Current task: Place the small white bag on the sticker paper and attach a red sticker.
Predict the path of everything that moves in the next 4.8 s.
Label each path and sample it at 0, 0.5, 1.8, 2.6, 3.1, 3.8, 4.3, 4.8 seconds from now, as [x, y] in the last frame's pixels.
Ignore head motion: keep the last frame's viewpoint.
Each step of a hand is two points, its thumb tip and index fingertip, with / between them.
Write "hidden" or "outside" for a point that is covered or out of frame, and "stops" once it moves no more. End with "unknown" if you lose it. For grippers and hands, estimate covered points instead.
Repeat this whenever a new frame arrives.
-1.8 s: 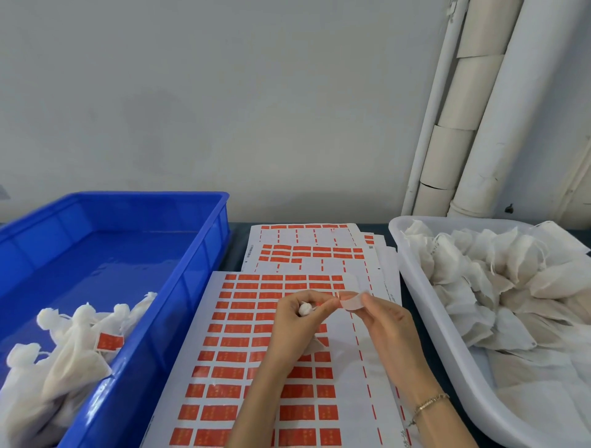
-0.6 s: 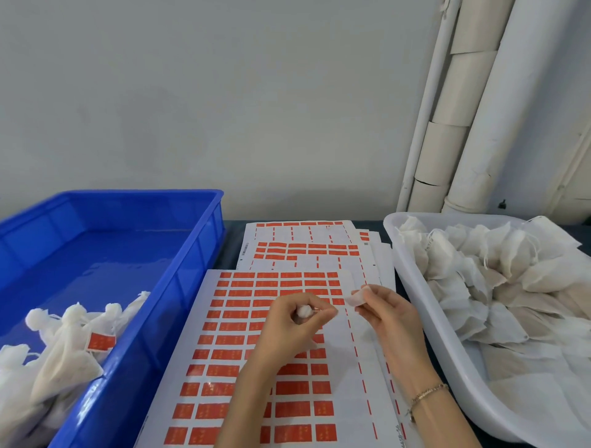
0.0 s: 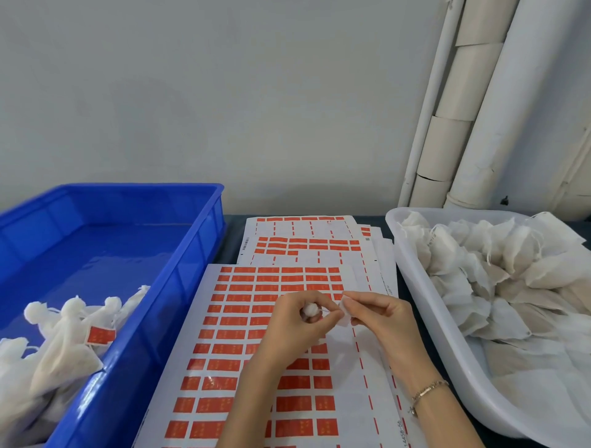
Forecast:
small white drawstring bag: [311, 314] [308, 314] [308, 341] [306, 343] [305, 343] [302, 346] [305, 343] [309, 344]
red sticker: [344, 311] [343, 313] [342, 302] [337, 304] [334, 308] [331, 307] [333, 306] [337, 305]
left hand: [343, 310]/[345, 307] [340, 307]/[341, 304] [336, 300]/[339, 302] [333, 304]/[335, 310] [331, 302]/[333, 307] [322, 294]/[324, 307] [327, 293]/[330, 303] [337, 304]/[337, 311]
right hand: [344, 303]/[345, 290] [343, 305]/[344, 290] [345, 304]/[348, 294] [339, 306]/[343, 290] [338, 305]/[341, 299] [333, 316]/[332, 299] [339, 301]/[341, 288] [339, 302]/[338, 298]

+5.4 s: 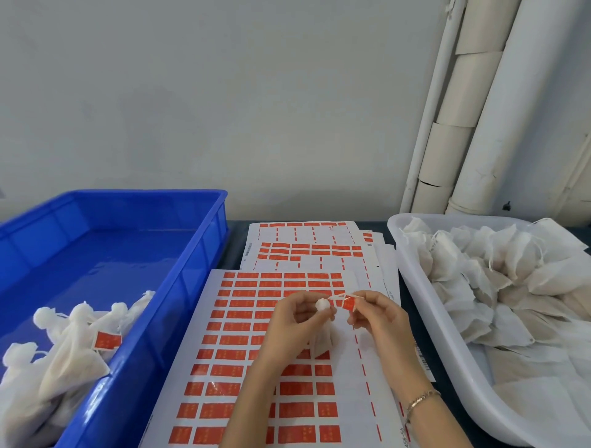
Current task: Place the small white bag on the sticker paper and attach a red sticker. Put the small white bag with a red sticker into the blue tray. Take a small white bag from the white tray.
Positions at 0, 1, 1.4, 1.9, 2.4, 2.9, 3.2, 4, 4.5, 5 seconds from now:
small white drawstring bag: [320, 334] [217, 313] [117, 271] [127, 311] hidden hidden hidden hidden hidden hidden
small white drawstring bag: hidden hidden hidden hidden hidden [479, 295] [469, 296] [500, 293] [398, 311] [304, 368]
left hand: [335, 305]/[332, 294] [225, 289]/[229, 283] [125, 253]/[126, 255] [120, 275]/[133, 265] [378, 255]/[384, 258] [462, 289]/[467, 285] [463, 286]/[469, 276] [491, 271]/[505, 252] [394, 267]/[397, 268] [331, 316]/[338, 332]
right hand: [353, 299]/[350, 296] [218, 297]/[217, 280] [116, 257]/[111, 266] [137, 278]/[132, 275] [341, 302]/[342, 310] [502, 295]/[514, 303] [479, 274]/[494, 285] [509, 267]/[509, 273] [411, 278]/[414, 274] [327, 316]/[328, 314]

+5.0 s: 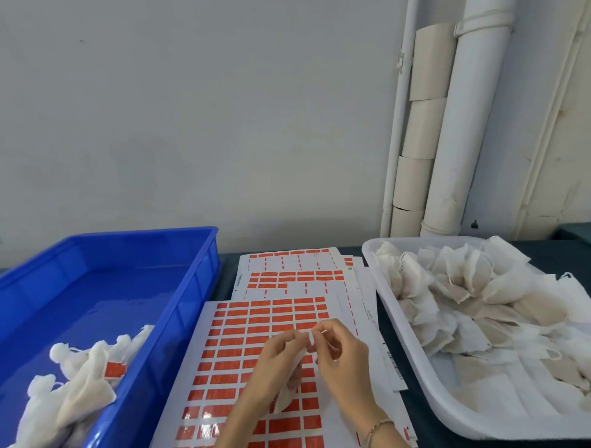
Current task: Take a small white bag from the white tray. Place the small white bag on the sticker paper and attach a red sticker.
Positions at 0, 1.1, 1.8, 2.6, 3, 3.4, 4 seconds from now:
small white drawstring bag: [289, 383] [308, 374] [273, 331] [285, 338] [294, 350] stops
left hand: [311, 335]/[318, 349] [324, 361]/[327, 360] [292, 336]/[278, 314] [277, 326]/[292, 325] [295, 333]/[296, 329] [291, 332]/[295, 338] [293, 330]/[303, 334]
right hand: [308, 335]/[308, 333] [352, 316]/[350, 315] [298, 345]/[299, 345] [305, 335]/[304, 325] [300, 337]/[302, 327] [305, 342]/[303, 341] [302, 342]/[297, 340]

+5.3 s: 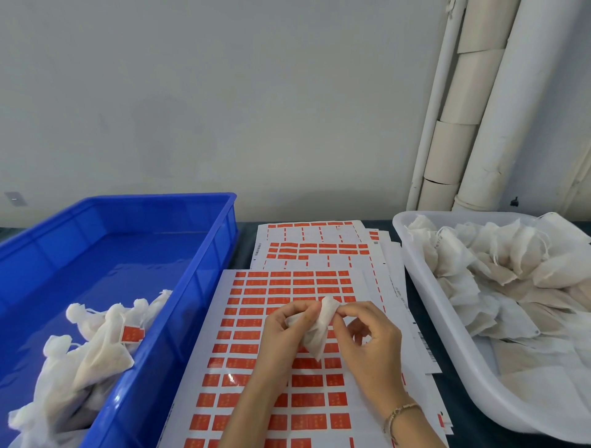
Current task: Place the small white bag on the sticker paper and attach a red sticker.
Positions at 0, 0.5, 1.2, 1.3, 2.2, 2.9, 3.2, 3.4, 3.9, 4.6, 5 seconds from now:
small white drawstring bag: [319, 328] [313, 327] [317, 340] [315, 349] [312, 346] [321, 296] [325, 303] stops
red sticker: hidden hidden [347, 293] [347, 293] [347, 293] [347, 293] [343, 282] [341, 284] stops
sheet of red stickers: [284, 353] [284, 353] [284, 353] [284, 353] [282, 342] [284, 333] [284, 336] stops
left hand: [323, 307]/[326, 306] [315, 305]/[313, 298] [321, 310]/[329, 305] [322, 304]/[337, 311] [309, 299]/[315, 305] [343, 285]/[346, 276] [349, 291]/[344, 273] [342, 292]/[341, 278] [342, 289]/[341, 276] [341, 291]/[341, 279] [340, 285]/[341, 279]
right hand: [328, 317]/[333, 309] [348, 305]/[347, 305] [368, 295]/[368, 296] [356, 299]/[355, 297] [357, 289]/[361, 277] [355, 286]/[355, 274] [357, 285]/[352, 274] stops

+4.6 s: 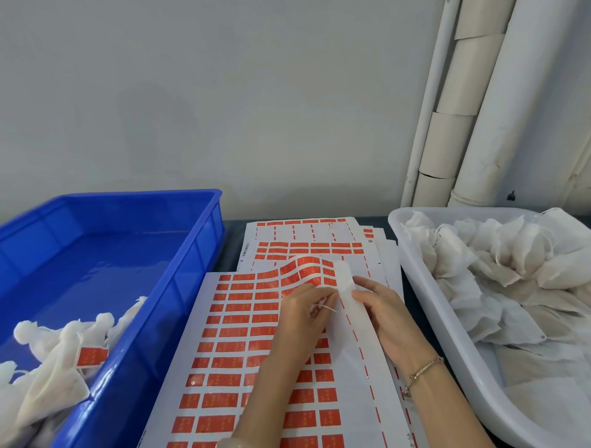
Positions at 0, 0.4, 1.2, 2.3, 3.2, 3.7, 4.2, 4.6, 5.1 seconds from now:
small white drawstring bag: [315, 309] [312, 307] [304, 318] [303, 329] [296, 333] [301, 313] [298, 327] [298, 327] [301, 331]
red sticker: [331, 290] [330, 289] [311, 280] [338, 301] [356, 284] [336, 302] [335, 306] [334, 306] [330, 298]
left hand: [334, 296]/[334, 282] [333, 290]/[334, 283] [306, 276]/[309, 273] [319, 285]/[320, 274] [329, 294]/[327, 297] [340, 304]/[338, 306] [333, 302]/[331, 304] [334, 302]/[332, 304] [324, 294]/[327, 296]
right hand: [349, 287]/[347, 276] [349, 284]/[348, 274] [359, 285]/[365, 272] [333, 294]/[322, 300] [352, 279]/[349, 278] [337, 290]/[339, 290] [337, 290]/[340, 290] [335, 292]/[337, 290] [338, 279]/[328, 272]

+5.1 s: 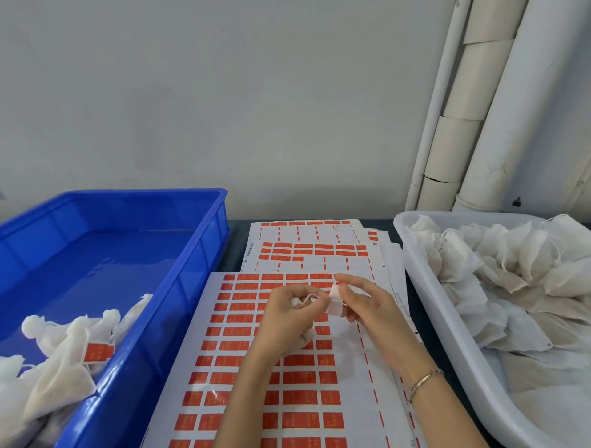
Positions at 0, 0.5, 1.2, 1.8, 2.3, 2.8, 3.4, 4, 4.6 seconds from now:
small white drawstring bag: [306, 333] [303, 333] [302, 334] [302, 340] [296, 347] [295, 350] [294, 353] [297, 352] [297, 345]
red sticker: [336, 300] [331, 296] [334, 295] [335, 298] [330, 306] [328, 305] [327, 308] [328, 308] [329, 298]
left hand: [329, 296]/[332, 298] [326, 294]/[327, 296] [328, 293]/[330, 297] [331, 296]/[333, 297] [323, 301]/[327, 303] [321, 301]/[325, 305] [320, 303]/[325, 307] [322, 301]/[325, 305] [329, 298]/[323, 292]
right hand: [343, 281]/[333, 274] [335, 297]/[334, 293] [337, 292]/[336, 282] [338, 297]/[338, 285] [335, 307]/[333, 296] [334, 310]/[329, 298] [333, 313]/[327, 301] [331, 313]/[326, 298] [329, 296]/[331, 293]

